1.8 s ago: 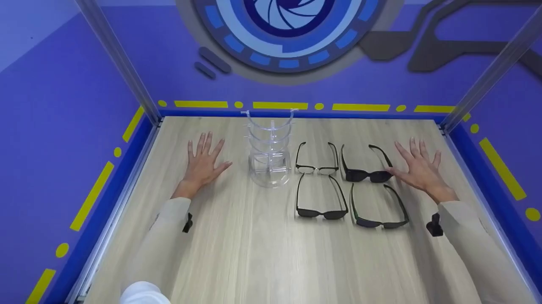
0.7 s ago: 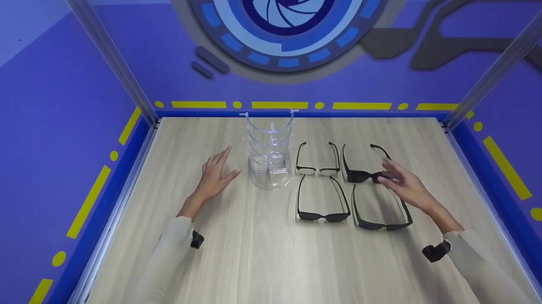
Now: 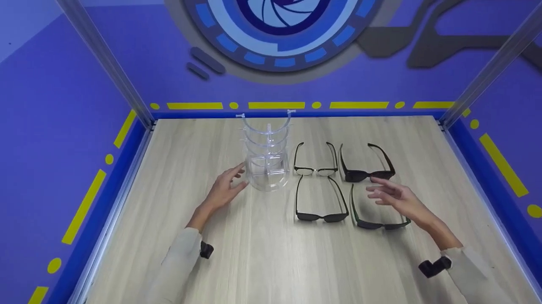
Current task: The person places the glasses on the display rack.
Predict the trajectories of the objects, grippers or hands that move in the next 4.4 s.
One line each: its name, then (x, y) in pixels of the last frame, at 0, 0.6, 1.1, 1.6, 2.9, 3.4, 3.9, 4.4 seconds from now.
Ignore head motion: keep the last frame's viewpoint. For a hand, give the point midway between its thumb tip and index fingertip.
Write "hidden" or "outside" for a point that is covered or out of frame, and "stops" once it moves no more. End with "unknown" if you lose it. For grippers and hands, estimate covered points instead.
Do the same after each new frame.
thin black sunglasses: (322, 217) (322, 217) (322, 217) (319, 217) (314, 223) (307, 225) (299, 226) (287, 224)
left hand: (249, 175) (270, 188) (290, 194) (298, 198) (293, 204) (285, 205) (277, 208) (263, 209)
right hand: (376, 188) (365, 199) (355, 201) (348, 202) (343, 212) (338, 214) (329, 214) (314, 211)

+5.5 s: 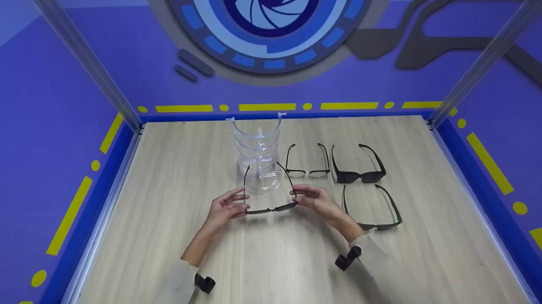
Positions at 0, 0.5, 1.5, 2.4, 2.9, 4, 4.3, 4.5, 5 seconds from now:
thin black sunglasses: (272, 209) (267, 202) (262, 183) (260, 173) stops
left hand: (248, 200) (244, 194) (241, 176) (239, 165) (240, 165) (239, 167) (239, 168) (239, 168) (229, 172)
right hand: (298, 197) (294, 190) (289, 175) (285, 166) (285, 166) (287, 171) (287, 171) (289, 171) (299, 171)

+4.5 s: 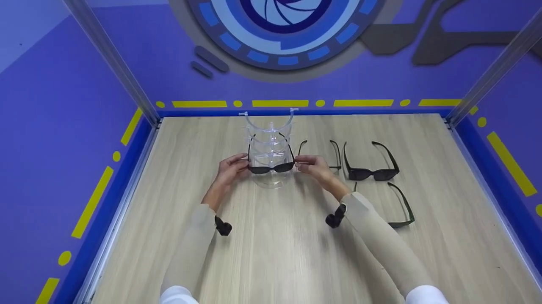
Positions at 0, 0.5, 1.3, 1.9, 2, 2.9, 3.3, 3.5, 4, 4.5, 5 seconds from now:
green-framed sunglasses: (390, 224) (390, 224) (390, 224) (390, 224) (390, 224) (390, 224) (390, 224) (390, 224) (382, 226) (379, 231) (371, 235)
left hand: (251, 162) (241, 166) (255, 181) (290, 191) (298, 193) (339, 198) (350, 202) (354, 207) (354, 209) (352, 212) (345, 211)
right hand: (300, 166) (310, 167) (347, 177) (385, 181) (392, 183) (424, 197) (415, 206) (412, 208) (410, 210) (409, 214) (398, 216)

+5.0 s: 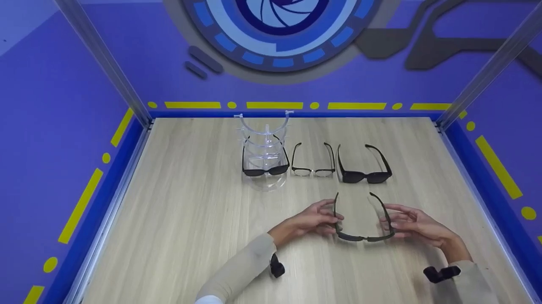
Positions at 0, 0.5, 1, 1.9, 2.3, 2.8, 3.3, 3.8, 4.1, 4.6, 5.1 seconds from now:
green-framed sunglasses: (365, 238) (353, 236) (340, 232) (304, 219) (298, 218) (295, 217) (290, 210) (289, 203) (286, 199) (279, 192) (276, 181)
left hand: (339, 214) (328, 212) (314, 210) (279, 202) (273, 202) (270, 200) (264, 195) (262, 187) (259, 184) (252, 178) (249, 169)
right hand: (391, 218) (380, 217) (367, 213) (335, 207) (329, 205) (325, 201) (319, 194) (318, 188) (316, 183) (309, 178) (305, 168)

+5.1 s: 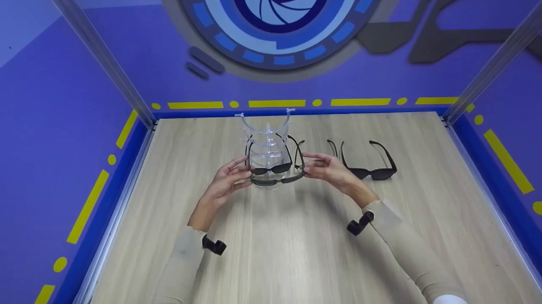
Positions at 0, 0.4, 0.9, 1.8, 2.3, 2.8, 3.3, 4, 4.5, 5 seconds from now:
green-framed sunglasses: (279, 180) (276, 171) (272, 167) (269, 159) stops
left hand: (252, 168) (251, 160) (249, 155) (246, 150) (246, 151) (246, 151) (244, 153) (233, 169) (238, 179) (250, 189)
right hand: (308, 166) (304, 159) (303, 154) (297, 149) (297, 152) (296, 152) (299, 152) (318, 163) (330, 173) (342, 189)

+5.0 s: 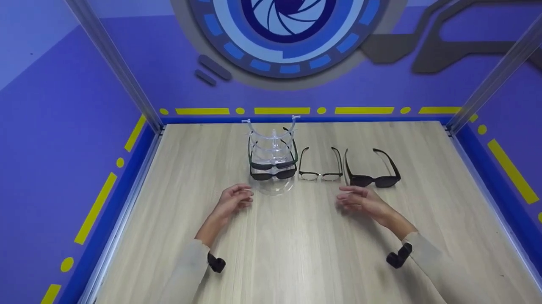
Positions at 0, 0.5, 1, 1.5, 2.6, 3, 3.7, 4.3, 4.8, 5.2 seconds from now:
clear-lens eyeglasses: (320, 175) (320, 175) (320, 175) (320, 175) (321, 187) (321, 201) (321, 208) (322, 208) (322, 209) (324, 212)
left hand: (254, 194) (271, 193) (296, 191) (304, 185) (304, 196) (303, 206) (298, 196) (304, 195) stops
right hand: (345, 196) (352, 200) (353, 198) (347, 192) (344, 196) (347, 209) (356, 202) (350, 198) (348, 199) (350, 202)

